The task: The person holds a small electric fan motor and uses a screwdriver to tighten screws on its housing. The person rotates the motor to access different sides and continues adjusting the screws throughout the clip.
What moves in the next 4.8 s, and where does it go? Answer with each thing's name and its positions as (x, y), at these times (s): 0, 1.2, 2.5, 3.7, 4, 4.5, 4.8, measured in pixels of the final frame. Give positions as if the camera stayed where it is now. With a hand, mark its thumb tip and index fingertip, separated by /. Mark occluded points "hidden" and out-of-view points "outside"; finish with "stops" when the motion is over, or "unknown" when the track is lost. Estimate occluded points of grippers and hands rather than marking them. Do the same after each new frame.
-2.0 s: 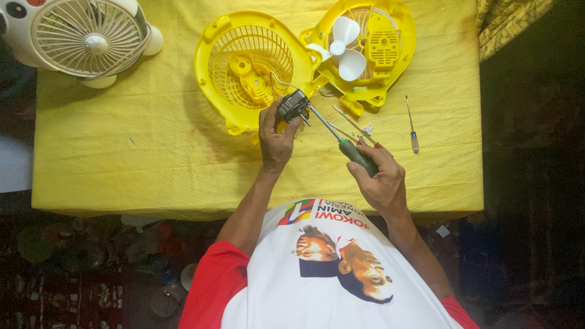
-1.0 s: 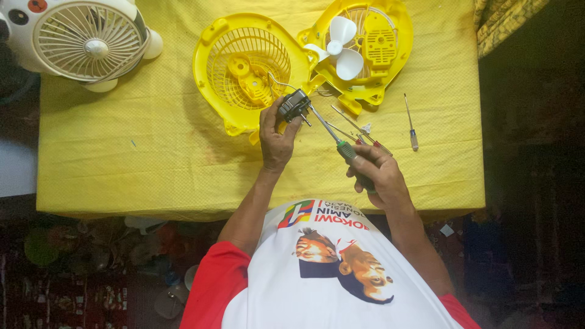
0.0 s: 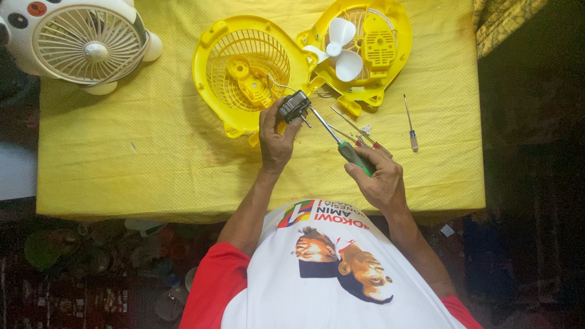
small black fan motor: (294, 106) (296, 107) (297, 108) (331, 156) (325, 157) (333, 162) (334, 162)
large green-handled screwdriver: (345, 147) (342, 149) (347, 154) (384, 145) (389, 146) (386, 145) (392, 144)
left hand: (299, 121)/(284, 99) (300, 122)/(285, 100) (300, 120)/(287, 99) (322, 162)/(325, 147) (315, 163)/(319, 148) (325, 168)/(328, 154) (325, 167)/(326, 154)
right hand: (350, 168)/(356, 151) (342, 175)/(352, 151) (360, 165)/(350, 155) (372, 160)/(386, 149) (376, 163)/(391, 151) (368, 166)/(370, 156) (372, 165)/(371, 161)

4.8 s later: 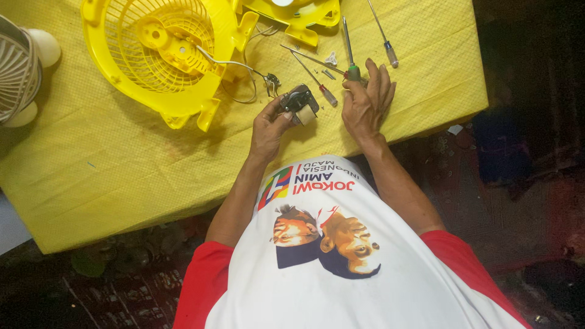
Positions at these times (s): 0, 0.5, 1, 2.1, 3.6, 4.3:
small black fan motor: (299, 104) (296, 105) (288, 111) (290, 111) (285, 95) (274, 81)
large green-handled screwdriver: (353, 68) (353, 68) (353, 68) (353, 68) (355, 63) (333, 62)
long screwdriver with red and clear handle: (325, 66) (328, 69) (328, 75) (324, 67) (322, 68) (307, 77)
short screwdriver with red and clear handle: (314, 79) (301, 78) stops
left hand: (289, 114)/(289, 96) (285, 114)/(282, 96) (277, 120)/(274, 102) (279, 121)/(278, 103) (273, 105)/(271, 85) (262, 93)/(256, 70)
right hand: (347, 93)/(345, 89) (350, 84)/(350, 80) (344, 77)/(348, 77) (323, 85)/(327, 91) (335, 86)/(341, 65) (347, 82)/(347, 54)

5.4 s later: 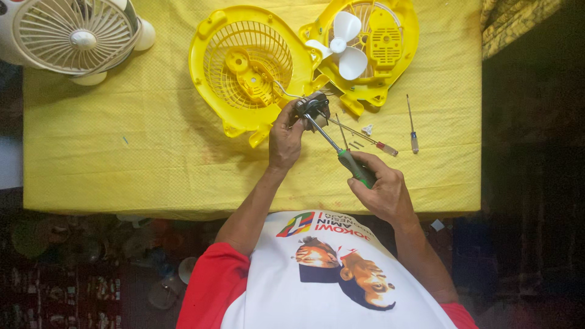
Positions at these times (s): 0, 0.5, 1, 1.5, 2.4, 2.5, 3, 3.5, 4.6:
small black fan motor: (313, 110) (312, 104) (311, 102) (312, 102) (317, 99) stops
large green-handled screwdriver: (343, 154) (347, 149) (348, 149) (349, 149) (355, 151) stops
right hand: (352, 181)/(353, 155) (356, 172)/(357, 149) (359, 174)/(361, 150) (359, 173)/(360, 150) (370, 167)/(363, 148) (371, 166)/(365, 147) (364, 168)/(368, 148) (366, 168)/(367, 147) (365, 174)/(369, 150)

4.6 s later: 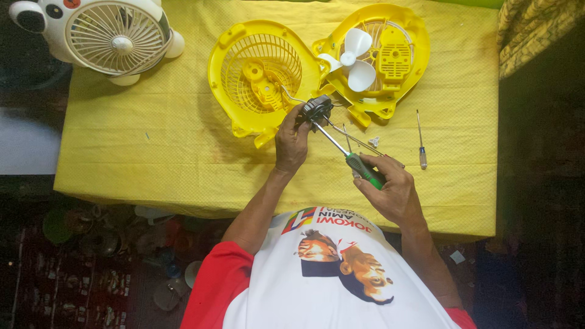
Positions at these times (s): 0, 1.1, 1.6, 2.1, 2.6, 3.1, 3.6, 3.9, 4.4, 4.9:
right hand: (357, 180)/(361, 157) (356, 178)/(360, 157) (355, 178)/(361, 156) (357, 173)/(358, 164) (364, 168)/(360, 164) (365, 167)/(359, 159) (363, 167)/(359, 159) (355, 178)/(362, 165) stops

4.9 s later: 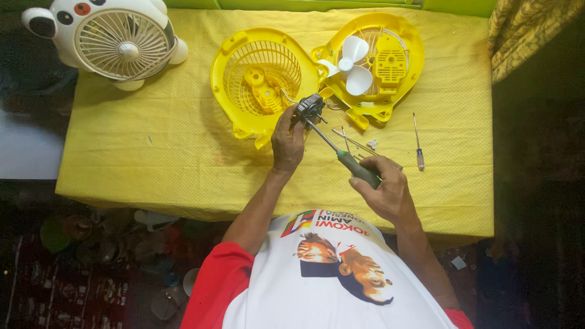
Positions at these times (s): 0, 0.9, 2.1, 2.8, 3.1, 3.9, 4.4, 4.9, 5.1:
right hand: (354, 180)/(364, 163) (349, 184)/(361, 157) (350, 180)/(362, 163) (357, 172)/(361, 161) (346, 183)/(361, 158) (353, 174)/(358, 160) (350, 179)/(360, 160) (347, 181)/(355, 158) (352, 167)/(353, 155)

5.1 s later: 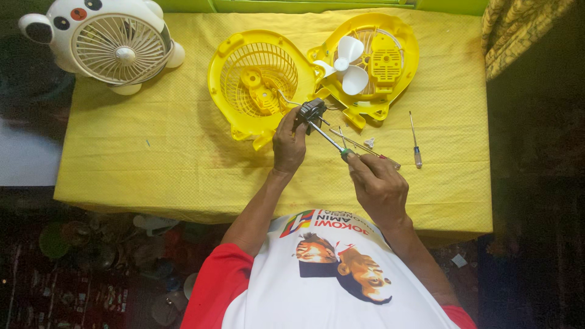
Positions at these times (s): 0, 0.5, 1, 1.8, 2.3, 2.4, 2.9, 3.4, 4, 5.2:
small black fan motor: (311, 112) (312, 112) (311, 111) (316, 139) (314, 123) stops
large green-handled screwdriver: (346, 154) (342, 159) (341, 157) (370, 151) (356, 161) (351, 164) (343, 162) (343, 160) stops
left hand: (303, 124)/(299, 107) (302, 125)/(298, 107) (301, 125)/(297, 107) (305, 147)/(303, 129) (307, 132)/(301, 115) stops
right hand: (349, 167)/(350, 154) (353, 171)/(347, 160) (347, 177)/(354, 157) (370, 167)/(375, 151) (358, 201)/(363, 152) (353, 200)/(358, 157) (350, 186)/(355, 159) (350, 184)/(355, 158) (350, 184)/(354, 158) (356, 177)/(353, 158)

